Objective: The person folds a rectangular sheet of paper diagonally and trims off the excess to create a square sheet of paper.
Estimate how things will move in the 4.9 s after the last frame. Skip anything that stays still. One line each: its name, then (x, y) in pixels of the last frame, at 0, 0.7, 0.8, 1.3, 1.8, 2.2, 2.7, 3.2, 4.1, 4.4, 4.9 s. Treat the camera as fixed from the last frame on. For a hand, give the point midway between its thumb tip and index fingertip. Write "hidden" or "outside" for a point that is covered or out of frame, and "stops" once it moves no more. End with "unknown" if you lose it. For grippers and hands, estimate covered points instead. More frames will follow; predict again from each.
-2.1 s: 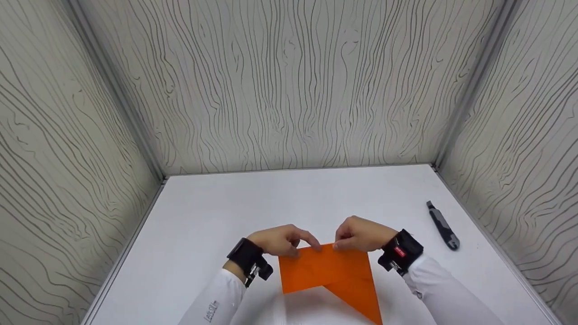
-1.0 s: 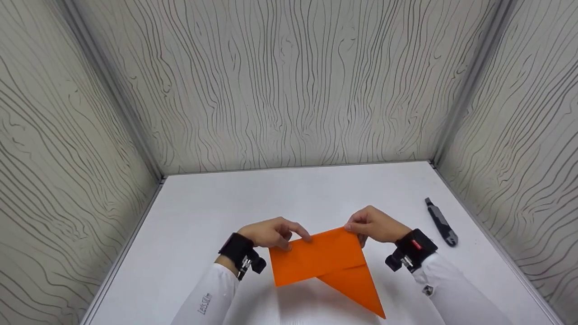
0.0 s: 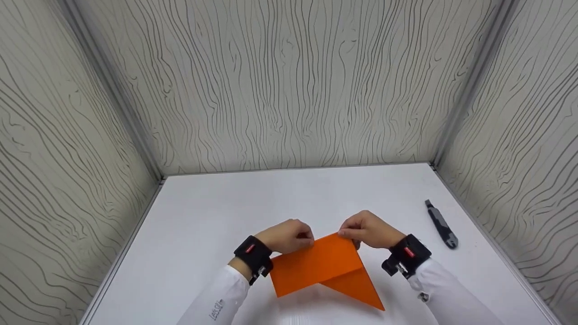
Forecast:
orange sheet of paper: (328, 269) (331, 266) (332, 264) (337, 267) (340, 268) (337, 265) (330, 263) (330, 257) (328, 252) stops
left hand: (319, 252) (323, 251) (321, 251) (315, 255) (309, 255) (304, 245) (297, 235) (303, 226) (329, 291) (323, 285) (318, 283)
right hand: (347, 245) (341, 248) (342, 248) (346, 250) (352, 253) (352, 254) (355, 258) (356, 258) (357, 260) (358, 261) (378, 238)

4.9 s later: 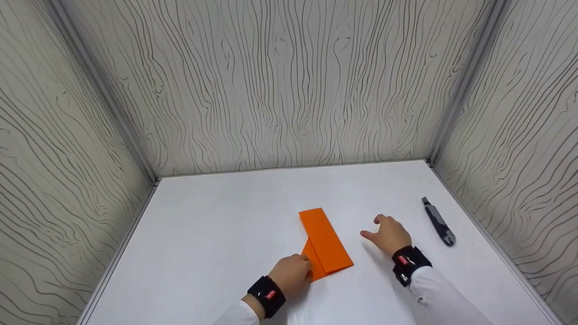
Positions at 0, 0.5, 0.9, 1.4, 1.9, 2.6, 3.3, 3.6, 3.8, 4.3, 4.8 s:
orange sheet of paper: (322, 248) (323, 248) (323, 248) (322, 248) (322, 248) (322, 248) (311, 237) (310, 237) (311, 237) (311, 237) (309, 241)
black and gray utility knife: (438, 222) (438, 222) (437, 221) (438, 226) (422, 232) (404, 239) (374, 244) (356, 257) (348, 263) (350, 264) (359, 263)
right hand: (375, 237) (418, 227) (434, 235) (437, 240) (429, 240) (411, 247) (375, 255) (359, 269) (353, 276) (355, 276) (364, 274)

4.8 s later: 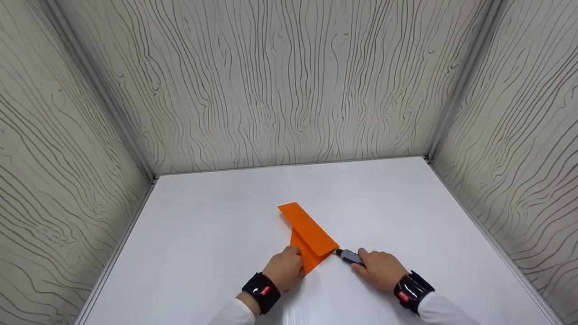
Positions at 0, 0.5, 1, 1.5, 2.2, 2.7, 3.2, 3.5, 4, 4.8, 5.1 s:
left hand: (307, 278) (318, 265) (317, 275) (317, 269) stops

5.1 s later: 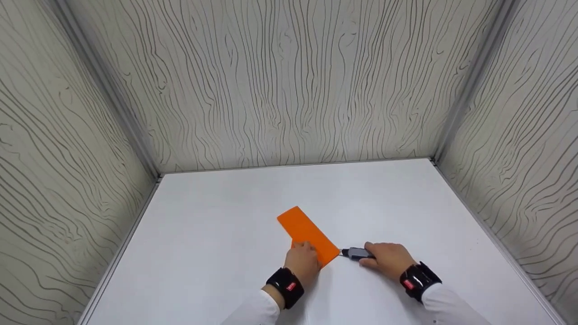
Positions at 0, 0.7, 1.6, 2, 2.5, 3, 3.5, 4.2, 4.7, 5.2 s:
black and gray utility knife: (365, 255) (366, 261) (362, 270) (362, 267) (361, 265) (360, 263) (360, 262) (361, 260) stops
right hand: (371, 268) (372, 276) (368, 284) (368, 282) (367, 280) (366, 278) (365, 277) (367, 274) stops

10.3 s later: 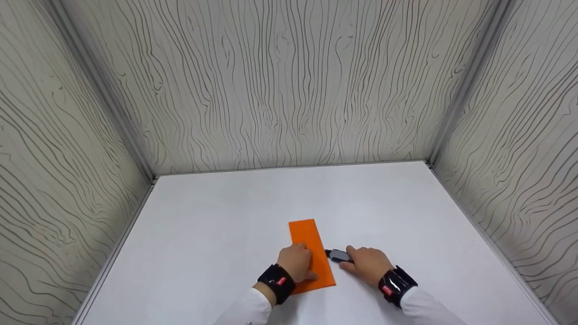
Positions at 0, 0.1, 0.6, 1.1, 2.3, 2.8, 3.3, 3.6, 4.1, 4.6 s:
orange sheet of paper: (310, 258) (310, 258) (310, 258) (310, 258) (311, 258) (310, 259) (311, 262) (313, 270) stops

